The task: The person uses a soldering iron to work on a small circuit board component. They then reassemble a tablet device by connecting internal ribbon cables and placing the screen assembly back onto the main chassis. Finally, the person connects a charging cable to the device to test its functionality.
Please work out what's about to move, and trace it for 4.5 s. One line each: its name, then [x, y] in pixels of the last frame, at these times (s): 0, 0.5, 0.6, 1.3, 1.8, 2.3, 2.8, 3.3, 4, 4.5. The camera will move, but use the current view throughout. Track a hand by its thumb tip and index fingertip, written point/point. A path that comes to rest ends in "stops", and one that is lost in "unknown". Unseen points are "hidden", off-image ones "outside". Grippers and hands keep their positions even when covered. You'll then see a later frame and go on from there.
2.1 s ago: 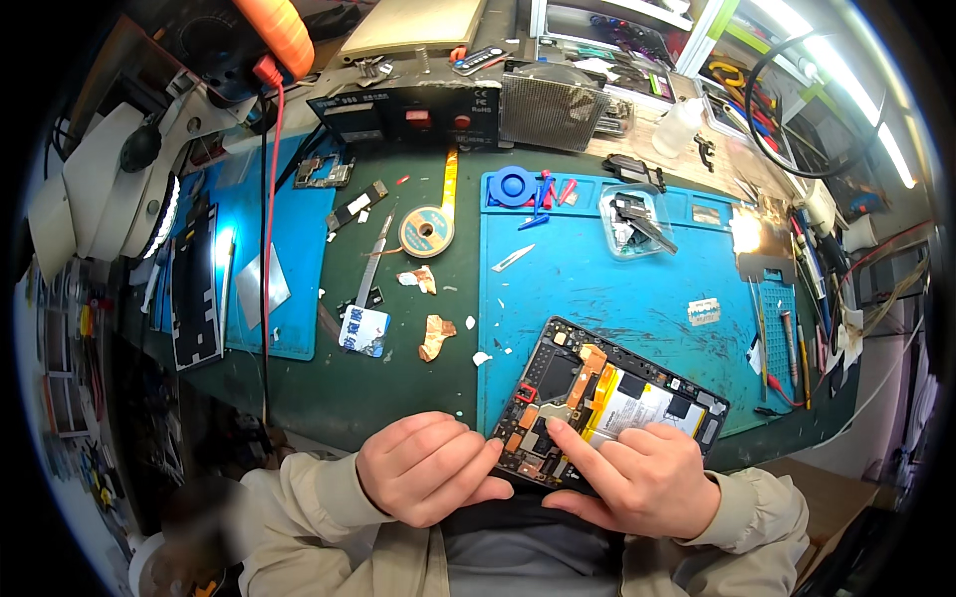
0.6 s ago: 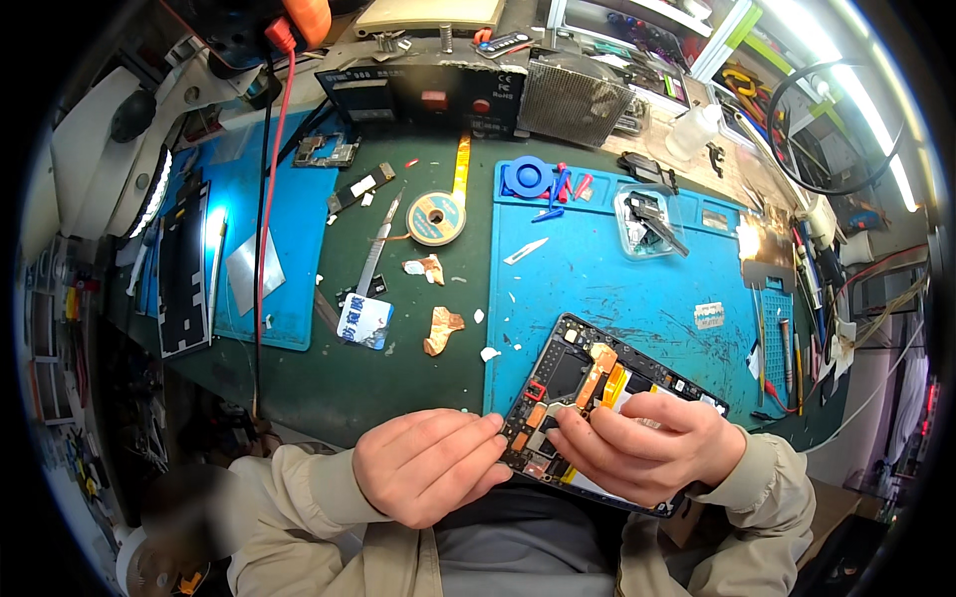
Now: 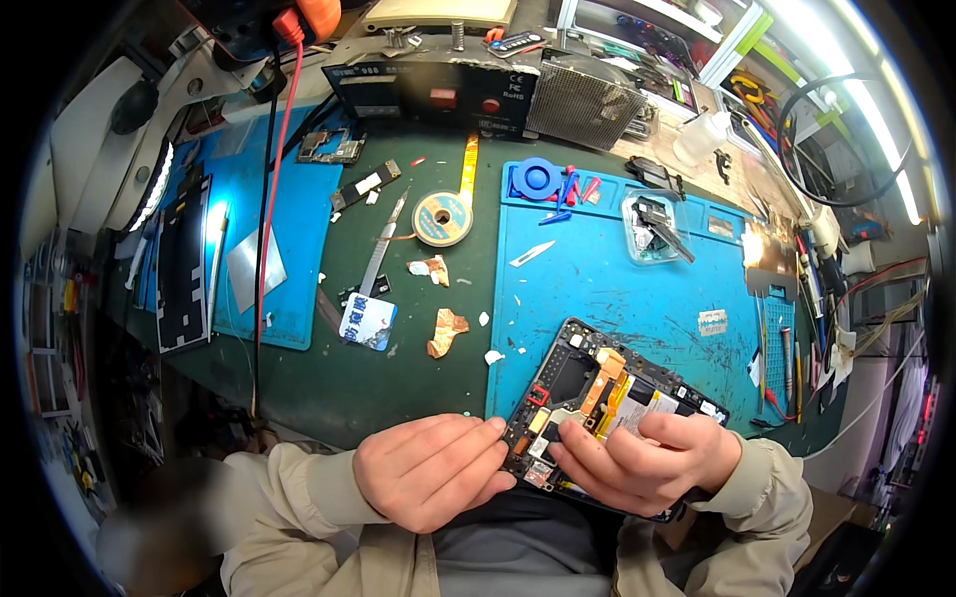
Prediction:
tablet motherboard with copper shielding: [580, 406] [615, 413] [650, 406] [613, 425] [578, 401] stops
left hand: [504, 467]/[494, 442] [502, 452]/[504, 425] [510, 440]/[514, 405] [515, 399]/[502, 378] [519, 401]/[506, 381] [519, 404]/[505, 382] [518, 421]/[508, 387] [569, 463]/[578, 377] [561, 456]/[583, 366] [562, 465]/[578, 373]
right hand: [604, 442]/[567, 439] [627, 443]/[597, 447] [650, 433]/[625, 435] [624, 461]/[601, 460] [580, 437]/[564, 430] [573, 443]/[569, 429] [593, 446]/[573, 427] [606, 407]/[616, 392] [599, 469]/[616, 445] [591, 473]/[611, 460]

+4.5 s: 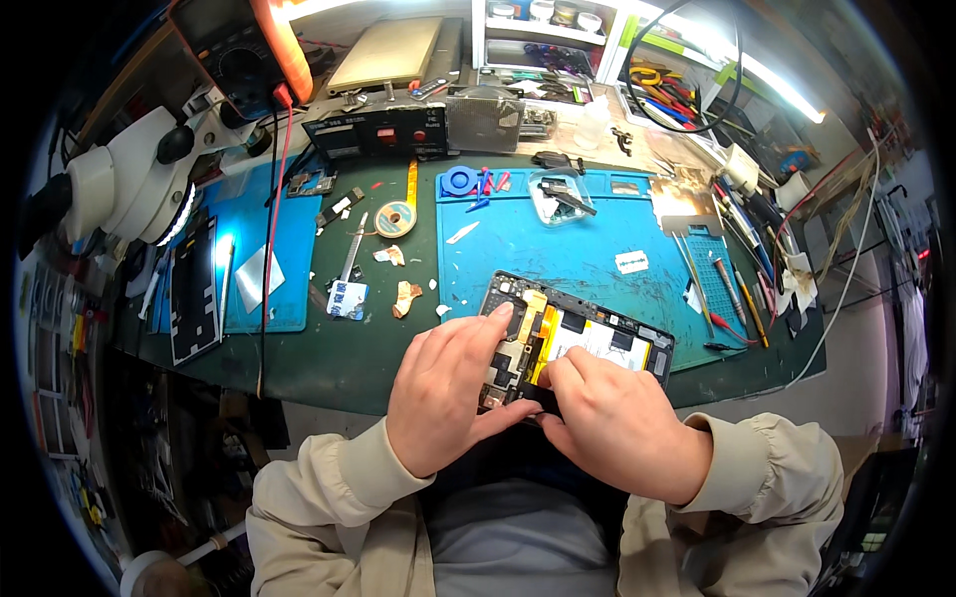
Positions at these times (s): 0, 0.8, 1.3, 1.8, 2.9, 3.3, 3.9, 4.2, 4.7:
open tablet chassis with battery: [568, 358] [568, 358] [556, 359] stops
left hand: [526, 410]/[508, 307] [487, 416]/[493, 322] [462, 410]/[456, 356] [463, 414]/[455, 368] [464, 416]/[456, 367] [474, 411]/[488, 383] [509, 430]/[513, 377] [512, 431]/[515, 370] [512, 433]/[509, 369]
right hand: [554, 412]/[568, 395] [548, 421]/[548, 397] [535, 382]/[509, 344] [543, 398]/[518, 375] [550, 394]/[507, 381] [563, 400]/[527, 380] [581, 350]/[557, 303] [554, 367]/[541, 303] [559, 358]/[543, 304]

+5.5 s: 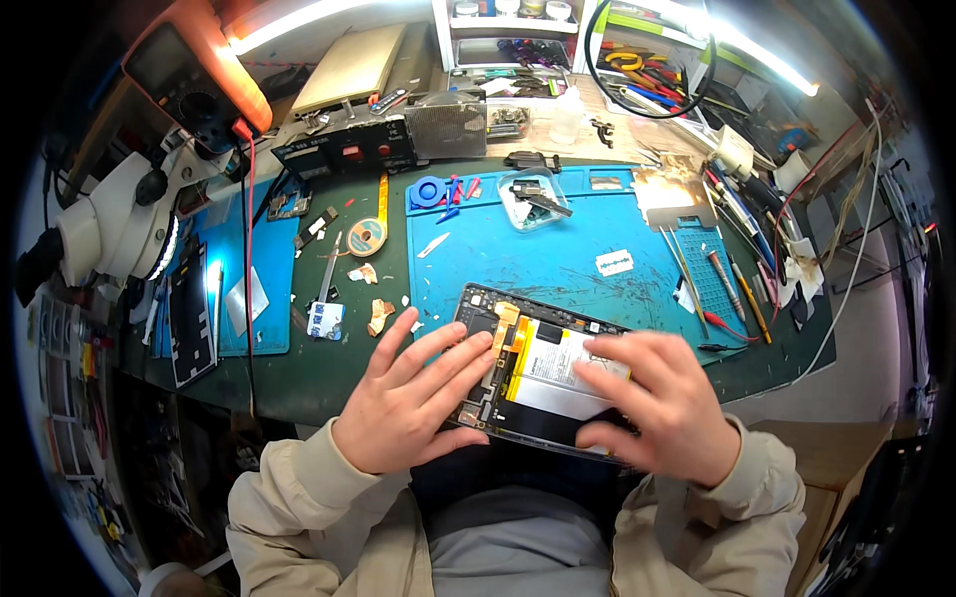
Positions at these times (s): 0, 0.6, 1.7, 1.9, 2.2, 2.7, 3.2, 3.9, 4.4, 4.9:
open tablet chassis with battery: [541, 370] [562, 359] [568, 352] stops
left hand: [489, 442]/[489, 356] [491, 435]/[504, 345] [483, 435]/[509, 292] [484, 433]/[513, 299] [485, 422]/[512, 295] [497, 440]/[506, 307] [499, 431]/[508, 326] [485, 453]/[495, 366] [489, 447]/[485, 365] [480, 426]/[472, 380]
right hand: [589, 442]/[585, 373] [650, 419]/[636, 399] [713, 333]/[713, 315] [712, 336]/[716, 316] [646, 382]/[653, 353] [576, 394]/[573, 355] [564, 401]/[580, 364] [565, 395]/[585, 362] [564, 397]/[582, 365] [690, 318]/[700, 293]

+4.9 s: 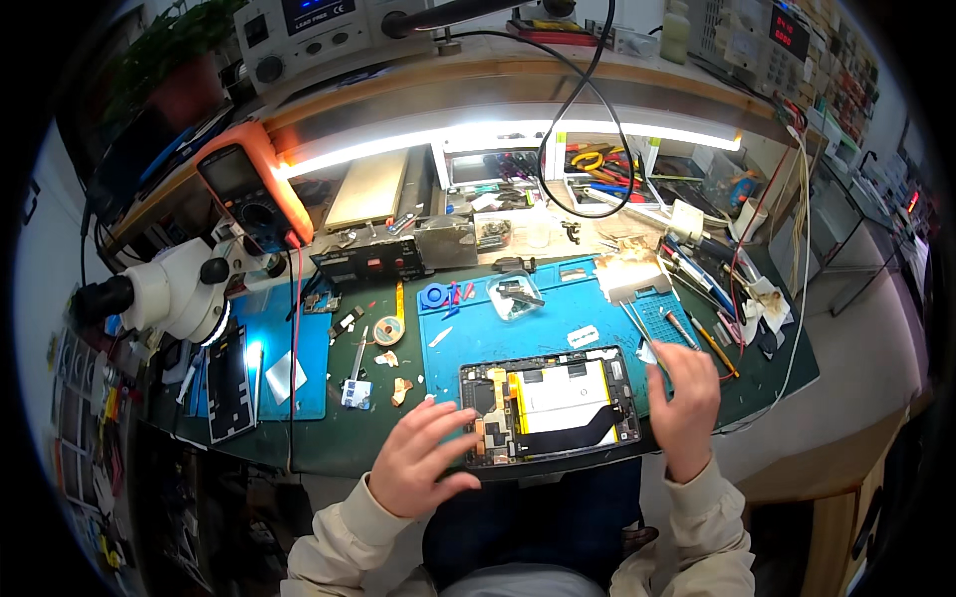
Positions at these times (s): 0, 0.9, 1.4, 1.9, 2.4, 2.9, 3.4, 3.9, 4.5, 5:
black tablet screen panel with ribbon cable: [229, 385] [229, 385] [229, 385] [223, 379] [209, 461] [524, 501] [717, 449] [654, 368] [635, 406] [631, 418]
left hand: [482, 474]/[474, 437] [427, 448]/[447, 448] [219, 410]/[211, 417] [219, 397]/[217, 414] [204, 510]/[202, 492] [490, 578]/[529, 520] [627, 525]/[661, 529] [530, 505]/[536, 486] [527, 481]/[509, 436] [519, 478]/[515, 432]
right hand: [652, 370]/[655, 347] [705, 363]/[698, 340] [702, 352]/[700, 328] [699, 361]/[696, 338] [691, 363]/[688, 340] [630, 457]/[694, 407] [611, 505]/[687, 347] [610, 481]/[617, 337] [602, 398]/[569, 344] [596, 400]/[571, 347]

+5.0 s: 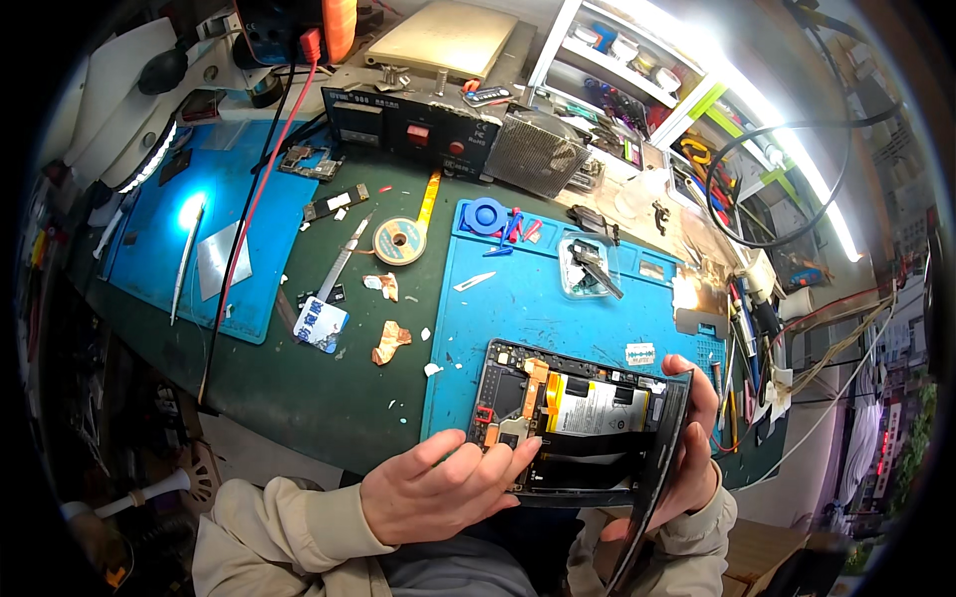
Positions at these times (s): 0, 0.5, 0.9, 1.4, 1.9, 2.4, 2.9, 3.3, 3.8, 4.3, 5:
black tablet screen panel with ribbon cable: [657, 475] [657, 474] [661, 472] [668, 471] [659, 471] [666, 469] [665, 469] [665, 470] [678, 470] stops
right hand: [631, 439]/[697, 417] [636, 442]/[700, 421] [633, 454]/[703, 422] [634, 459]/[703, 419] [637, 441]/[697, 417] [634, 454]/[703, 415] [634, 458]/[704, 414] [634, 456]/[702, 414] [624, 486]/[707, 419] [597, 539]/[713, 416] [617, 498]/[702, 409]

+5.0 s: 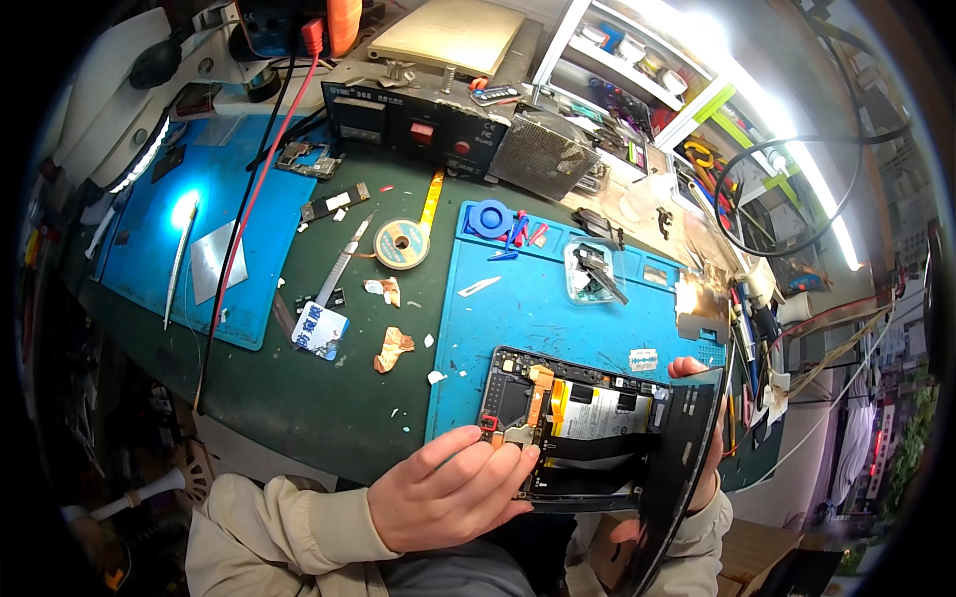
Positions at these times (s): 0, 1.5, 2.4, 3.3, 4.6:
black tablet screen panel with ribbon cable: [680, 475] [713, 453] [697, 442] [704, 451] hidden
left hand: [520, 501]/[529, 451] [500, 490]/[524, 472] [489, 483]/[516, 475] [484, 490]/[515, 479] [494, 494]/[517, 480]
right hand: [618, 502]/[706, 417] [612, 524]/[741, 381] [630, 463]/[730, 372] [605, 533]/[729, 396] unknown

